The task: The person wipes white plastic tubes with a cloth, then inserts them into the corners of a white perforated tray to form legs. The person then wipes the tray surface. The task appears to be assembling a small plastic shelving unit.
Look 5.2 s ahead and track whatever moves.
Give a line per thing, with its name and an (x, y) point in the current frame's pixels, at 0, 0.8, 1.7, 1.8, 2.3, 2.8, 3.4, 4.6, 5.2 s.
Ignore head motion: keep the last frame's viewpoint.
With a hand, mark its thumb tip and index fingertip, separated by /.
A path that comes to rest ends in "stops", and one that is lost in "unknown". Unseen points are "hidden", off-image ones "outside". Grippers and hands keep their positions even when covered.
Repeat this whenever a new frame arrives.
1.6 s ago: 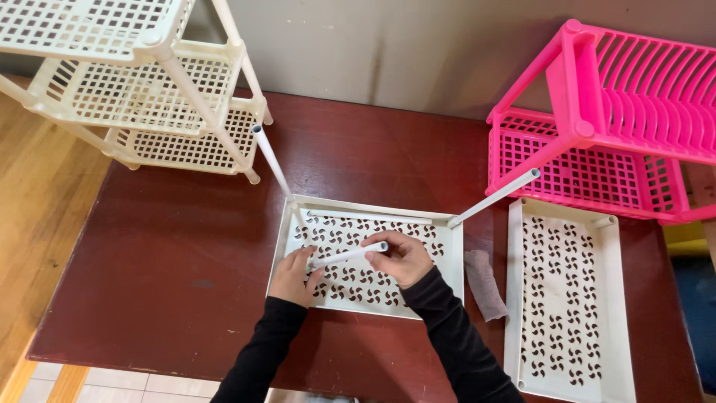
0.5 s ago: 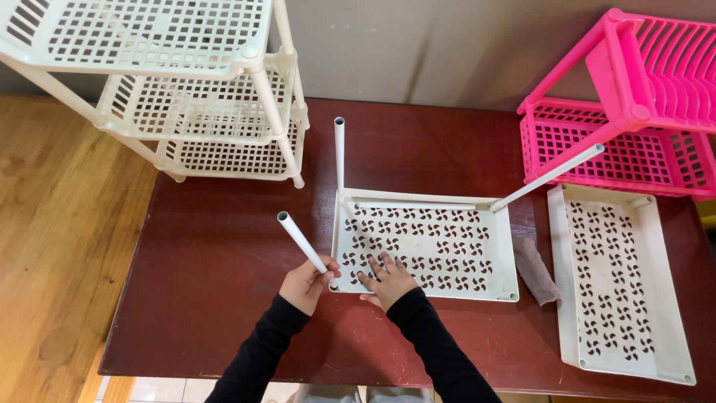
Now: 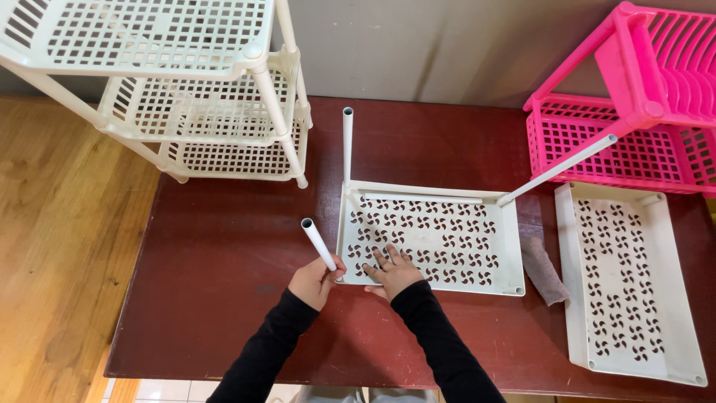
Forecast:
white plastic tube: (321, 249) (331, 275) (336, 273) (338, 270) (337, 267) (333, 273) (328, 276) stops
white plastic tube: (421, 198) (421, 198) (421, 198) (421, 198) (421, 198) (421, 198) (421, 198) (543, 244) (583, 284)
left hand: (337, 273)/(340, 268) (340, 279)/(341, 275) (357, 260)/(342, 278) (359, 261)/(343, 278) (354, 260)/(345, 263) (347, 273)/(331, 264) (358, 281)/(323, 271) (377, 293)/(389, 282) (408, 302)/(409, 287)
right hand: (363, 290)/(364, 266) (363, 290)/(363, 264) (364, 289)/(365, 263) (365, 290)/(365, 265) (364, 296)/(367, 264) (428, 239)/(431, 219) (454, 219)/(450, 197) (493, 274)/(491, 261) (516, 293)/(514, 289)

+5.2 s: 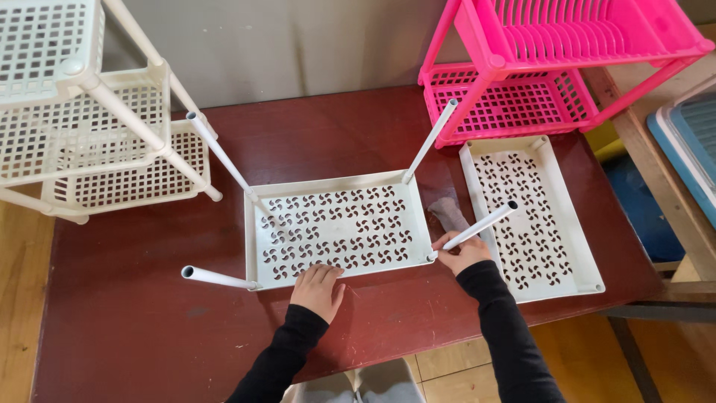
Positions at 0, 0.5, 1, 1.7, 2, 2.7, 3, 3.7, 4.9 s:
white plastic tube: (475, 229) (475, 242) (485, 245) (416, 249) (394, 258) (459, 246) (490, 232) (493, 235) (466, 237)
left hand: (340, 286)/(338, 271) (349, 276)/(345, 277) (350, 275)/(344, 276) (364, 282)/(358, 261) (377, 274)/(375, 258) (400, 285)/(397, 275) (377, 286)/(379, 268) (363, 276)/(359, 276) (367, 270)/(363, 269)
right hand: (438, 253)/(437, 250) (440, 258)/(439, 256) (443, 258)/(442, 256) (426, 259)/(425, 253) (430, 261)/(423, 251) (413, 270)/(422, 244) (447, 248)/(454, 239) (452, 250)/(458, 245) (441, 248)/(444, 244)

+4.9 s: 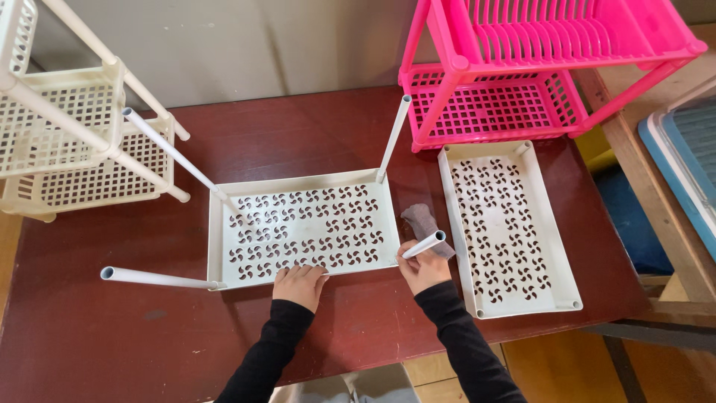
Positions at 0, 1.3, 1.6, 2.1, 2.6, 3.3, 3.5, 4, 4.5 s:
white perforated tray with legs: (303, 229) (303, 229) (303, 229) (291, 203) (294, 200) (294, 187) (296, 185) (296, 182) (296, 177)
white plastic tube: (161, 280) (161, 280) (161, 280) (166, 252) (170, 247) (177, 226) (182, 226) (186, 225) (185, 216)
white plastic tube: (422, 246) (433, 220) (443, 221) (461, 215) (471, 212) (457, 190) (460, 187) stops
left hand: (324, 276)/(321, 275) (285, 270)/(284, 254) (246, 287)/(245, 273) (223, 267)/(215, 260) (226, 264)/(218, 260) (229, 244)/(221, 240) (233, 242)/(224, 245) (234, 240)/(225, 243) (235, 236)/(225, 239)
right hand: (399, 257)/(402, 253) (403, 233)/(410, 228) (391, 239)/(408, 223) (398, 228)/(412, 218) (410, 228)/(422, 217) (395, 210)/(409, 200) (397, 208)/(410, 199) stops

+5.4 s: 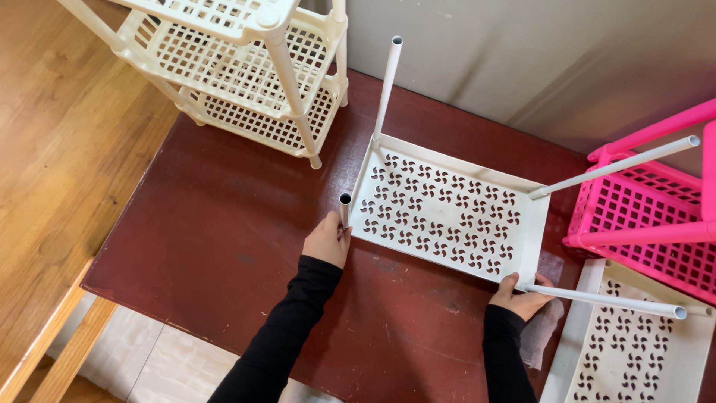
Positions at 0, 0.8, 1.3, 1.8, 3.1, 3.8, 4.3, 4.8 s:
white perforated tray with legs: (446, 212) (448, 209) (448, 208) (452, 205) (452, 200) (451, 197) (449, 203) (450, 205)
white plastic tube: (345, 213) (346, 206) (352, 205) (353, 202) (355, 183) stops
white plastic tube: (604, 300) (602, 290) (606, 287) (609, 294) (605, 283) (604, 282) (598, 285) (598, 285)
gray cloth: (539, 334) (539, 334) (539, 334) (539, 334) (539, 334) (539, 334) (539, 334) (531, 316)
left hand: (350, 228)/(339, 227) (347, 228)/(341, 214) (362, 248)/(340, 211) (355, 219)/(345, 220) (373, 242)/(338, 191) (371, 245)/(341, 191) (366, 236)/(338, 191) (370, 237)/(336, 194)
right hand: (514, 275)/(535, 275) (513, 268)/(537, 270) (515, 267)/(539, 268) (520, 270)/(541, 270) (516, 264)/(536, 266) (515, 262)/(541, 263) (517, 293)/(563, 283) (520, 332)/(526, 306)

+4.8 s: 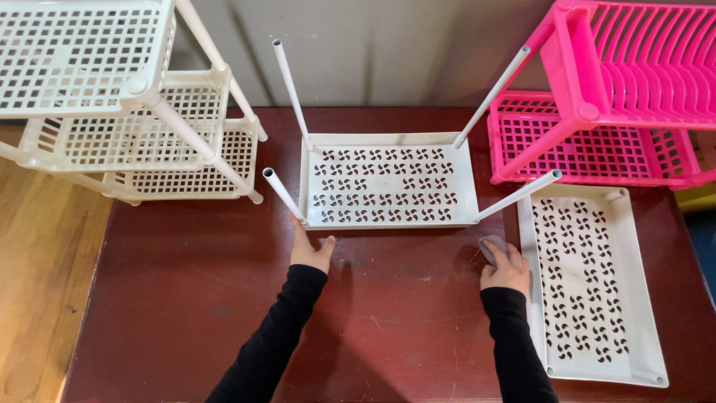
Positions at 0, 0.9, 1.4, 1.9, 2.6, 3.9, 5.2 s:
white perforated tray: (587, 282) (565, 290) (574, 300) (535, 318) (430, 322) (402, 296) (402, 296)
gray cloth: (493, 247) (493, 277) (493, 305) (461, 345) (391, 381) (362, 290) (362, 305)
left hand: (331, 237)/(287, 211) (354, 244)/(313, 222) (390, 245)/(362, 211) (391, 240)/(366, 212) (359, 279)/(348, 240) (309, 298)/(303, 263) (348, 300)/(351, 280)
right hand: (493, 265)/(488, 241) (495, 292)/(504, 266) (502, 320)/(504, 296) (474, 356)/(466, 331) (403, 386)/(387, 365) (351, 310)/(340, 285) (361, 299)/(361, 284)

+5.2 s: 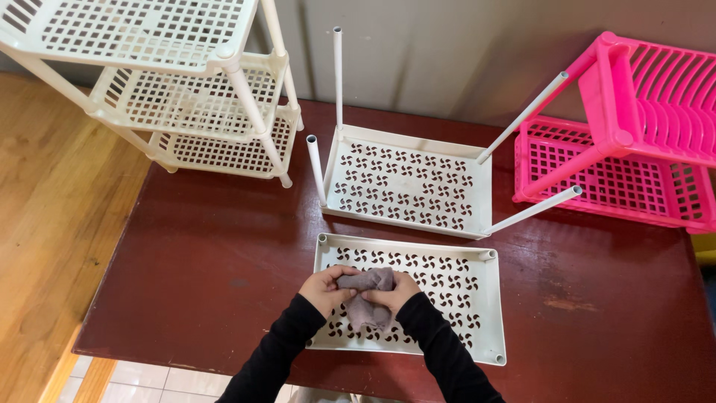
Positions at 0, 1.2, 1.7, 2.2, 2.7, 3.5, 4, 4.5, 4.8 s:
white perforated tray: (407, 298) (412, 296) (411, 293) (411, 292) (413, 290) (413, 285) stops
gray cloth: (368, 298) (347, 266) (342, 266) (346, 266) (346, 261) (349, 274) (348, 274) (346, 276) (353, 257)
left hand: (355, 291)/(361, 272) (319, 275)/(316, 250) (319, 274)/(317, 250) (318, 274)/(317, 248) (320, 273)/(317, 248) (318, 267)/(317, 244) stops
right hand: (367, 294)/(368, 280) (349, 298)/(328, 264) (357, 287)/(330, 260) (354, 296)/(335, 262) (349, 282)/(328, 252) (356, 311)/(328, 280) (353, 311)/(329, 281) (349, 313)/(326, 286) (354, 287)/(343, 251)

